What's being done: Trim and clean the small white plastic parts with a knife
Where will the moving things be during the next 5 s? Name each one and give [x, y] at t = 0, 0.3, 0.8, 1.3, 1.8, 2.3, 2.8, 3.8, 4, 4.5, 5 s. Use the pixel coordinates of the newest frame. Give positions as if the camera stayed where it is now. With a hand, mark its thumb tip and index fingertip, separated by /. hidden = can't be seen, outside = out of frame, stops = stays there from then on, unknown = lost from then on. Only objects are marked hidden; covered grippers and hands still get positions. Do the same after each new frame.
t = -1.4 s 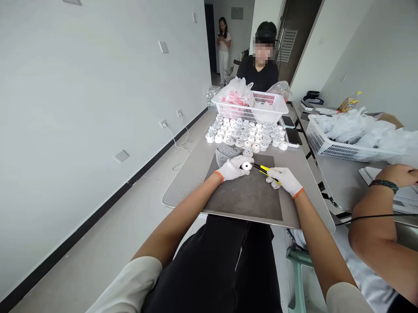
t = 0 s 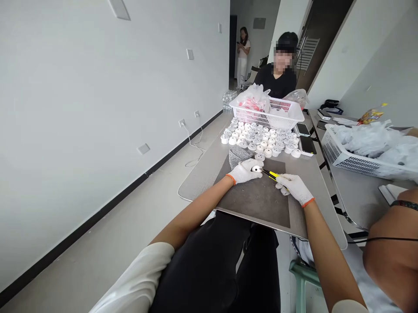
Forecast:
yellow and black utility knife: [274, 176] [275, 175] [274, 175] [275, 174] [276, 174] [274, 175] [274, 179] [271, 177] [273, 176] [275, 189] [273, 190]
right hand: [275, 178]/[274, 177] [276, 178]/[274, 178] [276, 178]/[274, 179] [275, 178]/[273, 178] [275, 178]/[273, 177] [275, 178]/[272, 176] [271, 182]/[274, 174] [269, 178]/[272, 180] [270, 177]/[273, 175] [269, 184]/[269, 187] [267, 185]/[269, 191]

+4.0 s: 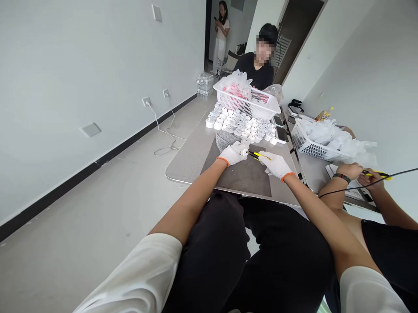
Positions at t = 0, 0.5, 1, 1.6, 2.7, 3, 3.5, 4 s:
yellow and black utility knife: [259, 156] [262, 167] [260, 168] [261, 160] [269, 174] [264, 170] [259, 163] [256, 162]
small round white plastic part: [245, 152] [246, 153] [245, 154] [246, 156] [244, 164] [243, 167] [240, 162] [239, 161]
right hand: [258, 157]/[259, 156] [257, 163]/[256, 166] [256, 164]/[256, 170] [261, 165]/[263, 160] [270, 181]/[272, 175] [266, 178]/[268, 171] [261, 168]/[263, 166] [257, 166]/[258, 165]

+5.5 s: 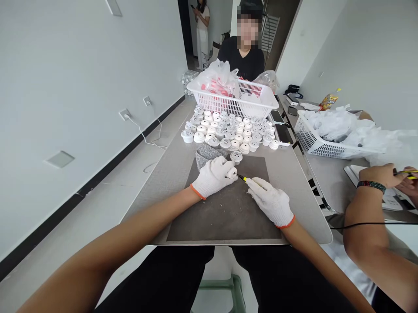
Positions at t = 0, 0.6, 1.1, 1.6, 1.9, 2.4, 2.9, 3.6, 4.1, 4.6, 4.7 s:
yellow and black utility knife: [248, 181] [251, 184] [250, 183] [251, 183] [252, 183] [252, 184] [252, 183] [253, 182] [256, 182] [260, 180] [260, 180]
left hand: [234, 176]/[231, 168] [234, 175]/[232, 168] [233, 175]/[232, 167] [233, 175]/[231, 169] [238, 180]/[229, 172] [234, 177]/[234, 166] [234, 177]/[235, 167] [237, 180]/[232, 169] [237, 180]/[236, 171] [225, 172]/[233, 168] [224, 172]/[232, 168]
right hand: [252, 191]/[245, 179] [253, 187]/[251, 177] [252, 187]/[251, 177] [253, 191]/[256, 182] [355, 168]/[330, 165] [254, 188]/[256, 176] [252, 188]/[253, 177] [255, 187]/[255, 176] [255, 187]/[257, 175] [260, 184]/[262, 173] [260, 184]/[262, 173]

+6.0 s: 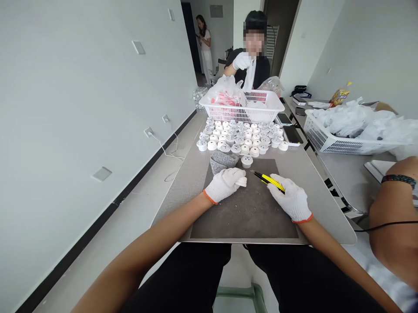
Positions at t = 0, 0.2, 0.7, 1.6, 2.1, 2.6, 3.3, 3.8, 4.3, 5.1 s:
small round white plastic part: [241, 181] [244, 180] [243, 180] [250, 177] [251, 176] [252, 179] [253, 177] [252, 179] [251, 179] [249, 176]
left hand: [241, 179]/[244, 175] [239, 179]/[249, 173] [247, 184]/[248, 171] [245, 180]/[249, 166] [251, 185]/[254, 175] [252, 184]/[255, 175] [253, 185]/[257, 172] [253, 182]/[256, 172] [252, 182]/[255, 171] [251, 183]/[250, 169]
right hand: [271, 186]/[271, 175] [271, 184]/[272, 173] outside/[379, 152] [271, 184]/[269, 177] outside/[383, 164] [274, 185]/[271, 182] [268, 188]/[269, 181] [276, 186]/[272, 184] [380, 168]/[353, 170] outside

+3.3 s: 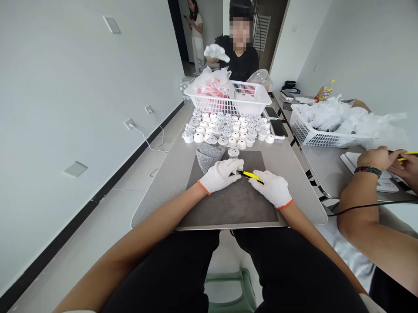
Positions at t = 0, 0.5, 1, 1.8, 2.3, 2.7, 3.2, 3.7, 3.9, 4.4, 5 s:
small round white plastic part: [238, 168] [237, 170] [236, 170] [235, 167] [233, 168] [233, 170] [232, 169] [232, 177] [233, 181] [229, 178] [230, 178]
left hand: [238, 176]/[243, 163] [238, 173]/[241, 163] [237, 173]/[240, 162] [237, 174]/[236, 161] [234, 167]/[234, 169] [229, 164]/[235, 161] [235, 171]/[237, 164] [233, 177]/[238, 168] [233, 180]/[238, 171] [232, 184]/[233, 171] [232, 177]/[232, 180]
right hand: [252, 178]/[254, 172] [259, 175]/[257, 174] [347, 157]/[327, 160] [399, 148]/[395, 157] [396, 148]/[382, 152] [379, 151]/[349, 161] [256, 175]/[255, 170] [253, 180]/[252, 176] [253, 180]/[250, 181] [253, 183]/[250, 182] [253, 184]/[253, 179]

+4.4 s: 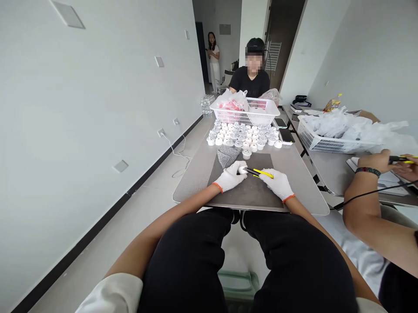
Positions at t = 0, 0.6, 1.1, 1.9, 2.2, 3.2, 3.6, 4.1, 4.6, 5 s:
left hand: [244, 175]/[245, 165] [245, 168]/[244, 172] [241, 172]/[243, 172] [239, 174]/[241, 175] [243, 174]/[246, 176] [242, 176]/[244, 178] stops
right hand: [261, 173]/[259, 174] [261, 176]/[261, 173] [263, 174]/[262, 172] [324, 146]/[311, 151] [332, 147]/[314, 155] [336, 141]/[320, 145] [344, 139]/[325, 151] [262, 176]/[262, 176] [264, 174]/[265, 175] [267, 174]/[266, 175]

